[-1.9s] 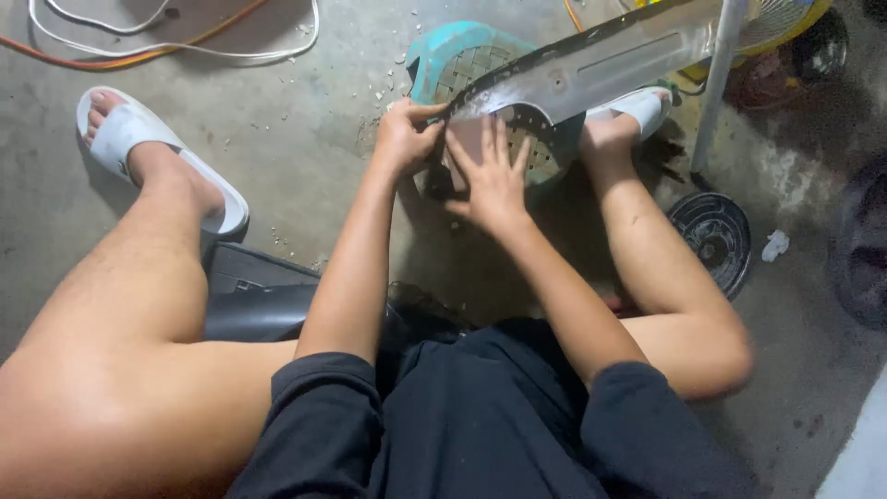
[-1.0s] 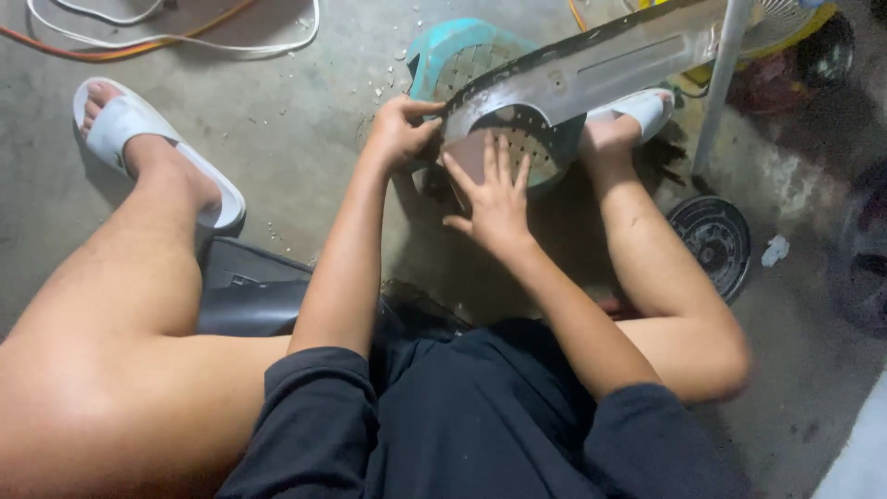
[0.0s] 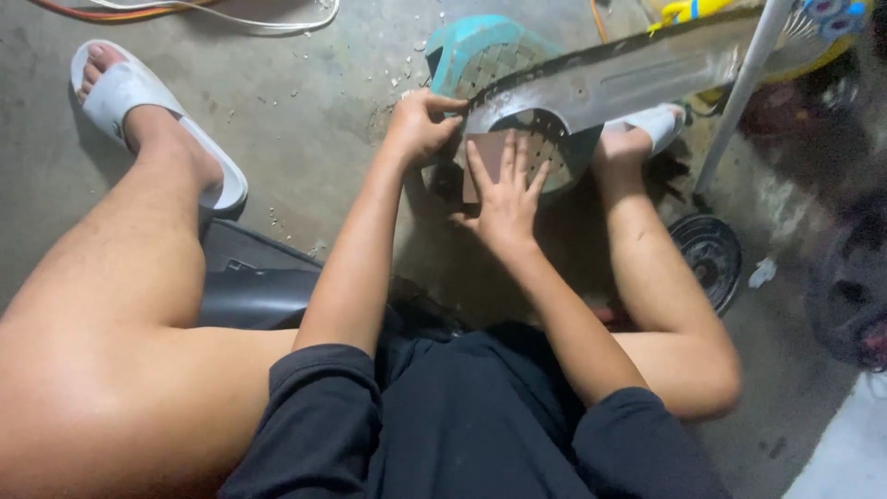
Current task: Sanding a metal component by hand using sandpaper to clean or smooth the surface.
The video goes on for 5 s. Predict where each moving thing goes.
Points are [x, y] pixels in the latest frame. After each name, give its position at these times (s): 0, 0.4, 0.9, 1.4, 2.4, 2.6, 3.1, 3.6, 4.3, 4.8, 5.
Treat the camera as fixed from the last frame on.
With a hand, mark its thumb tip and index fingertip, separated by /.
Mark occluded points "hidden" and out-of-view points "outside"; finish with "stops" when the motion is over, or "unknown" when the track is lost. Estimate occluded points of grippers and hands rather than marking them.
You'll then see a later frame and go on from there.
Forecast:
brown sandpaper piece: [489, 158] [499, 144] [512, 124] [531, 130] [526, 125] [525, 121] [533, 122] [531, 123] [497, 156] [487, 169] [486, 161]
long curved metal chain guard: [604, 86] [600, 88] [593, 84] [579, 89] [576, 93] [576, 95] [590, 98] [588, 97] [604, 115] [616, 126] [605, 135]
left hand: [454, 124]/[460, 108] [455, 128]/[462, 114] [452, 126]/[456, 112] [444, 128]/[450, 113] [441, 148]/[434, 103] [475, 183]/[470, 126] [479, 196]/[462, 141] [446, 164]/[435, 125] [460, 144]/[457, 136] [465, 139]/[467, 131] [459, 134]/[460, 128]
right hand: [453, 220]/[471, 141] [479, 207]/[485, 123] [483, 187]/[500, 101] [487, 160]/[528, 101] [487, 151]/[526, 98] [487, 150]/[525, 94] [496, 149]/[535, 95] [499, 148]/[533, 95] [469, 178]/[480, 134] [476, 212]/[482, 143] [487, 198]/[477, 133]

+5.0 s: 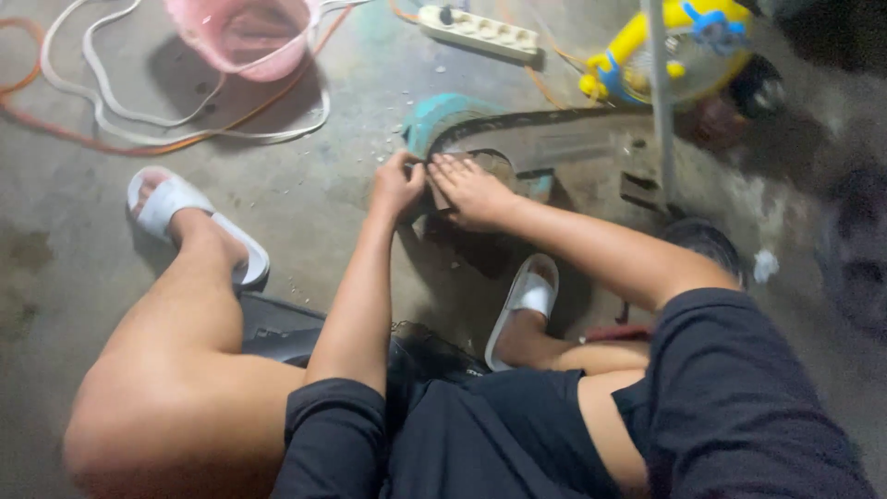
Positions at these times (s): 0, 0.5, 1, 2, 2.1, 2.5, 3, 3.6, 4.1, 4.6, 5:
brown sandpaper piece: [445, 186] [457, 152] [446, 152] [444, 162] [451, 148] [446, 164] [452, 149] [449, 169] [454, 152] [457, 145] [445, 162]
right hand: [453, 217]/[432, 165] [454, 207]/[432, 165] [448, 183]/[424, 169] [453, 195]/[425, 182] [458, 175]/[438, 156] [448, 187]/[427, 172] [456, 168]/[437, 153] [459, 201]/[428, 190] [455, 178]/[431, 165] [458, 172]/[432, 151] [454, 187]/[421, 174]

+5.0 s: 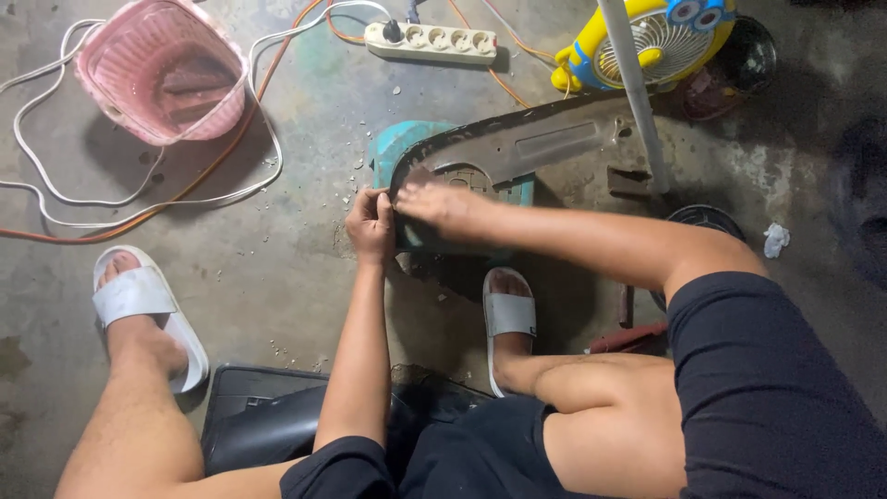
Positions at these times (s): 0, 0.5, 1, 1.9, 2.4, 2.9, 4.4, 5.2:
right hand: [436, 209]/[398, 201] [433, 218]/[402, 200] [425, 216]/[408, 197] [415, 207]/[406, 188] [413, 218]/[401, 199] [445, 219]/[401, 193] [409, 209]/[400, 181] [414, 207]/[402, 185]

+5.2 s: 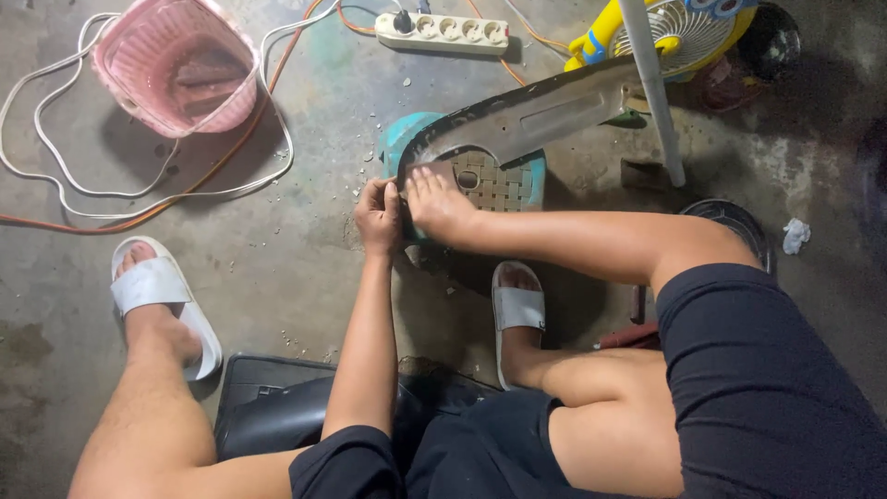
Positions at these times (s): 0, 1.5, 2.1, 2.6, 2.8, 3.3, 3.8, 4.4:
brown sandpaper piece: [434, 177] [447, 166] [451, 158] [444, 162] [437, 182] [439, 167] stops
right hand: [421, 200]/[409, 177] [434, 191]/[423, 166] [436, 180]/[426, 158] [431, 188]/[419, 164] [423, 206]/[410, 183] [424, 194]/[414, 168] stops

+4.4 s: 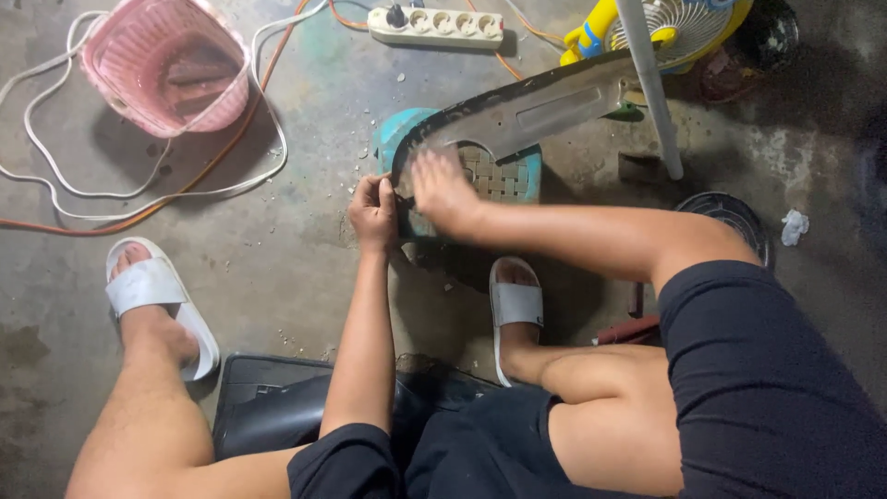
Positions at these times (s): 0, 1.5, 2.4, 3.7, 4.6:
brown sandpaper piece: [439, 161] [439, 151] [439, 150] stops
right hand: [427, 190]/[414, 164] [421, 174]/[411, 150] [423, 179]/[414, 148] [424, 168]/[414, 143] [429, 174]/[416, 146]

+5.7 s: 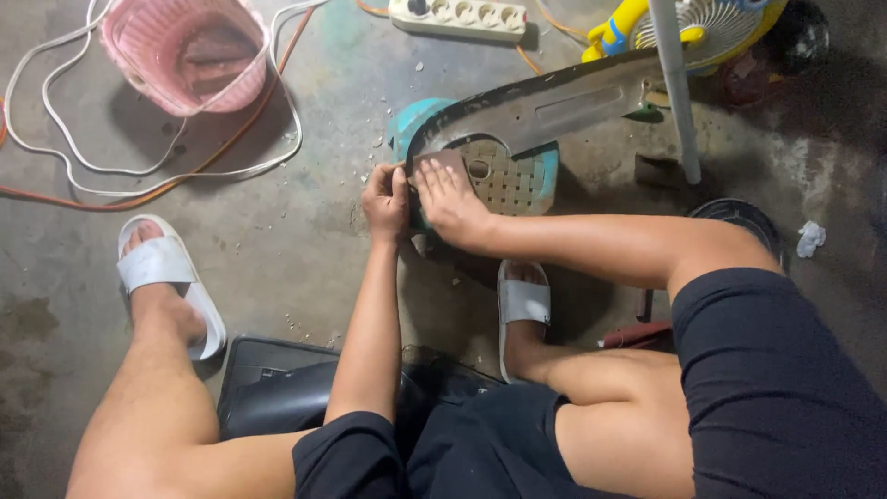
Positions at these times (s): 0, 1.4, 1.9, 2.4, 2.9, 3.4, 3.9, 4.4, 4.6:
brown sandpaper piece: [441, 168] [437, 168] [435, 163] [442, 151] [449, 140] [441, 157] [441, 162] [448, 139] [436, 160]
right hand: [428, 202]/[417, 169] [429, 204]/[415, 172] [429, 201]/[412, 169] [431, 183]/[417, 157] [435, 169]/[423, 140] [432, 188]/[417, 161] [428, 190]/[417, 163] [435, 169]/[420, 141] [426, 188]/[411, 165]

